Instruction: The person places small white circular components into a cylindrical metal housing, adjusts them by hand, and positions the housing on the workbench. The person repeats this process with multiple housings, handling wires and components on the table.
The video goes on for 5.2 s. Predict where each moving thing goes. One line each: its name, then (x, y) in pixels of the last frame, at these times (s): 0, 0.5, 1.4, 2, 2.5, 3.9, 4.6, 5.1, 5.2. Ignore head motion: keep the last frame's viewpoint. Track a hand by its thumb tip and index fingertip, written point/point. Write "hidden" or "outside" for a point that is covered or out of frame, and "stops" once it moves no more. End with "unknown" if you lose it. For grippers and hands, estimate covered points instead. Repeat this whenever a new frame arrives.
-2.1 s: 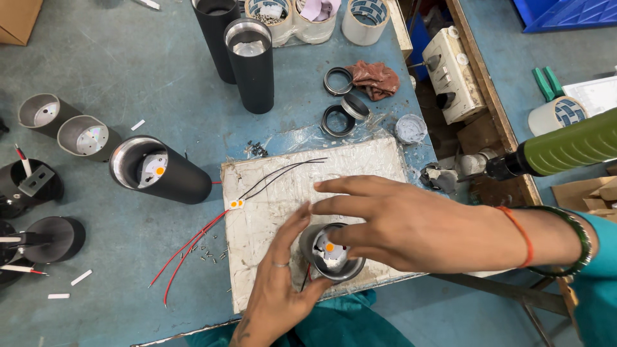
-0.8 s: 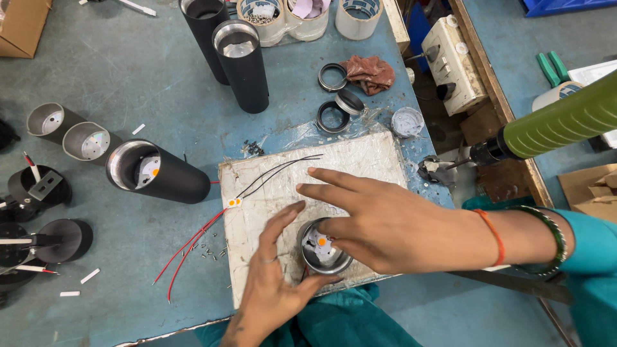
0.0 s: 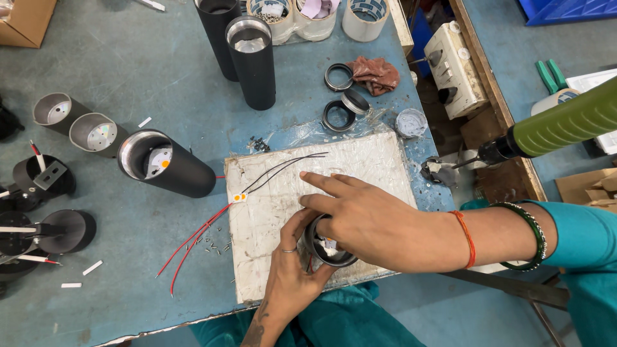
black cylindrical metal housing: (330, 241) (330, 241) (338, 236) (337, 236) (328, 239) (328, 269) (329, 260) (323, 242) (322, 242)
small white circular plastic holder: (330, 245) (330, 243) (338, 234) (335, 234) (332, 241) (327, 282) (331, 258) (323, 248) (322, 246)
LED chip with red and black wires: (330, 237) (330, 238) (336, 232) (333, 231) (330, 237) (327, 269) (327, 260) (322, 243) (321, 241)
left hand: (341, 260)/(306, 208) (335, 264)/(305, 214) (318, 266)/(327, 247) (315, 266)/(318, 255) (302, 287)/(301, 270) (315, 290)/(311, 279) (318, 275)/(293, 232) (336, 270)/(293, 209) (335, 270)/(293, 210)
right hand: (344, 243)/(333, 233) (344, 246)/(332, 229) (374, 278)/(355, 240) (368, 276)/(353, 235) (345, 255)/(335, 231) (346, 299)/(319, 270) (346, 267)/(330, 236) (342, 255)/(314, 239) (338, 254)/(313, 238)

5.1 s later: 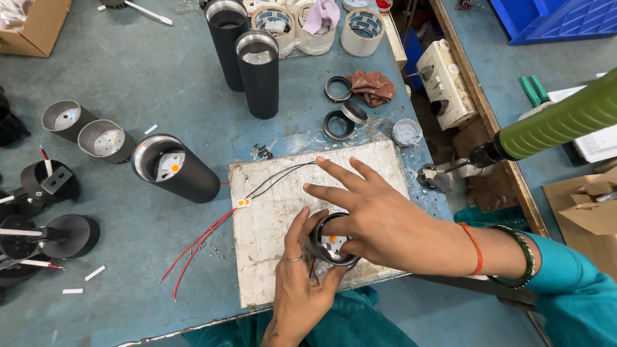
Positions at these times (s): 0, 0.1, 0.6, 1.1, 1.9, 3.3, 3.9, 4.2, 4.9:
black cylindrical metal housing: (333, 239) (331, 238) (331, 238) (332, 236) (343, 234) (351, 231) (338, 236) (330, 236) (328, 235)
small white circular plastic holder: (334, 244) (332, 242) (331, 240) (332, 238) (339, 233) (348, 231) (336, 240) (327, 238) (323, 236)
LED chip with red and black wires: (333, 239) (331, 237) (331, 236) (332, 233) (338, 231) (347, 230) (335, 232) (329, 233) (324, 232)
left hand: (344, 267)/(304, 208) (343, 267)/(303, 209) (341, 266)/(310, 211) (339, 263)/(311, 212) (333, 268)/(336, 245) (332, 266)/(343, 250) (353, 253)/(300, 201) (346, 255)/(300, 202) (340, 257)/(303, 206)
right hand: (351, 250)/(325, 235) (347, 249)/(323, 235) (347, 246)/(327, 235) (345, 246)/(330, 230) (370, 273)/(351, 238) (378, 263)/(361, 238) (352, 242)/(342, 229) (342, 242)/(334, 228) (335, 245)/(320, 228)

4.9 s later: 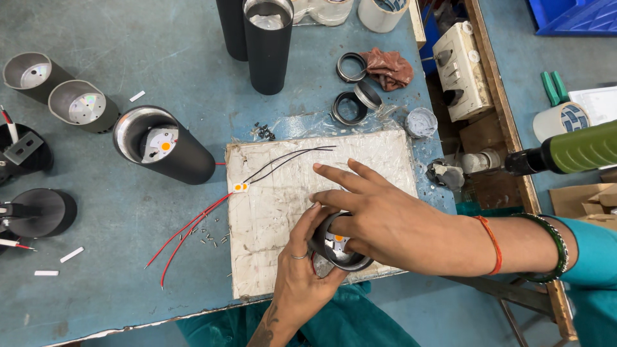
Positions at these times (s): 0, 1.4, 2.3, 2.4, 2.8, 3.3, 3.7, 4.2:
black cylindrical metal housing: (340, 240) (343, 240) (345, 243) (346, 242) (357, 244) (361, 245) (365, 244) (369, 237)
small white circular plastic holder: (337, 242) (342, 240) (347, 244) (349, 243) (357, 243) (361, 239) (364, 237) (368, 233)
LED chip with red and black wires: (338, 238) (343, 233) (348, 238) (350, 237) (354, 238) (359, 236) (363, 235) (368, 234)
left hand: (351, 262)/(315, 205) (354, 259)/(312, 215) (349, 262)/(316, 224) (350, 262)/(316, 224) (353, 260)/(347, 247) (351, 278)/(354, 259) (356, 279)/(355, 263) (353, 274)/(354, 260)
right hand: (350, 254)/(334, 233) (354, 246)/(350, 234) (363, 252)/(349, 243) (363, 249)/(356, 248) (359, 238)/(357, 236) (366, 248)/(359, 237) (383, 247)/(379, 236) (421, 297)/(391, 246)

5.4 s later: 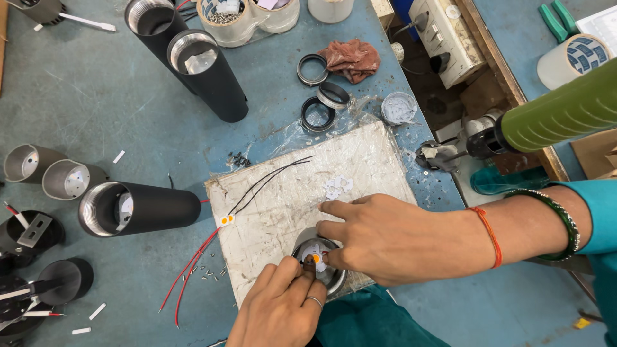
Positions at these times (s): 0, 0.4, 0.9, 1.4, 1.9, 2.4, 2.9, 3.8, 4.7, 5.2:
small white circular plastic holder: (315, 256) (313, 260) (315, 263) (317, 278) (300, 284) (298, 281) (293, 282) (293, 282) (300, 279) (345, 235)
LED chip with red and black wires: (315, 258) (314, 261) (314, 263) (313, 274) (303, 274) hidden hidden hidden (314, 260) (315, 260)
left hand: (313, 300)/(315, 285) (311, 300)/(313, 289) (309, 304)/(311, 296) (305, 324)/(307, 300) (319, 294)/(268, 245) (312, 275)/(284, 234) (312, 276)/(285, 235) (312, 274)/(283, 239) (314, 276)/(289, 237) (225, 277)/(134, 286)
right hand: (357, 264)/(335, 257) (349, 267)/(331, 260) (352, 262)/(331, 267) (358, 266)/(332, 267) (326, 277)/(310, 261) (323, 271)/(307, 260) (320, 275)/(301, 256) (309, 278)/(303, 268) (318, 291)/(300, 263) (345, 244)/(345, 219)

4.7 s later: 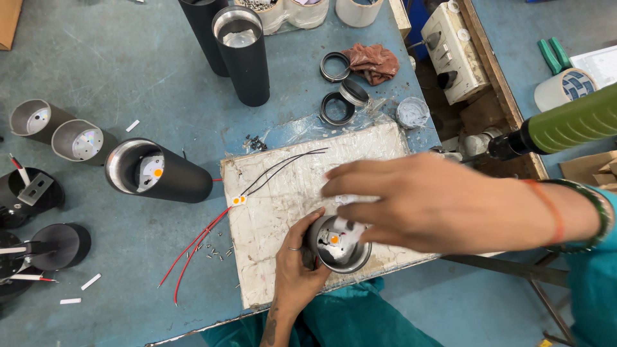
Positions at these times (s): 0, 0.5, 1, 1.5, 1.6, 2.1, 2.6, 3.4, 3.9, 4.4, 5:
black cylindrical metal housing: (337, 243) (334, 241) (334, 241) (334, 241) (334, 241) (334, 241) (334, 241) (334, 245) (342, 256) (345, 261) (346, 262)
black cylindrical metal housing: (159, 173) (159, 173) (204, 202) (204, 206) (203, 206) (199, 205) (156, 171) stops
small white circular plastic holder: (354, 234) (373, 211) (384, 230) (384, 232) (384, 232) (386, 234) hidden hidden hidden hidden hidden
left hand: (334, 254)/(316, 213) (254, 243)/(174, 237) (202, 236)/(154, 212) (200, 244)/(152, 220) (200, 245)/(148, 219) (198, 244)/(146, 219) (183, 191)/(114, 164) (354, 253)/(315, 208) (359, 261)/(324, 224) (366, 270)/(330, 233) (366, 274)/(330, 238)
right hand: (371, 246)/(355, 220) (371, 223)/(373, 199) (374, 243)/(372, 219) (371, 247)/(370, 221) (372, 247)/(369, 221) (373, 248)/(370, 221) (399, 279)/(391, 267) (349, 251)/(342, 238) (355, 267)/(356, 259) (365, 279)/(363, 267) (373, 288)/(371, 276)

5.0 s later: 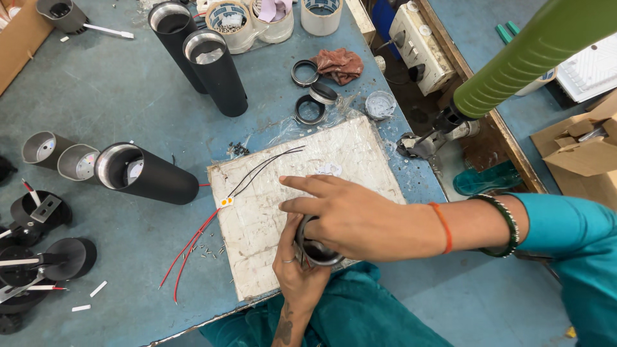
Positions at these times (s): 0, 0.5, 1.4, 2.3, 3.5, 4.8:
black cylindrical metal housing: (318, 239) (237, 238) (332, 294) (316, 267) (310, 260) (308, 266)
LED chip with red and black wires: hidden hidden (327, 291) (312, 265) (307, 259) hidden
left hand: (333, 246)/(295, 214) (250, 235)/(215, 229) (334, 296)/(288, 274) (315, 285)/(284, 246) (314, 275)/(287, 241) (325, 271)/(283, 242)
right hand: (322, 244)/(320, 234) (307, 256)/(305, 244) (313, 251)/(294, 246) (365, 270)/(354, 261) (330, 267)/(328, 252) (327, 278)/(330, 270)

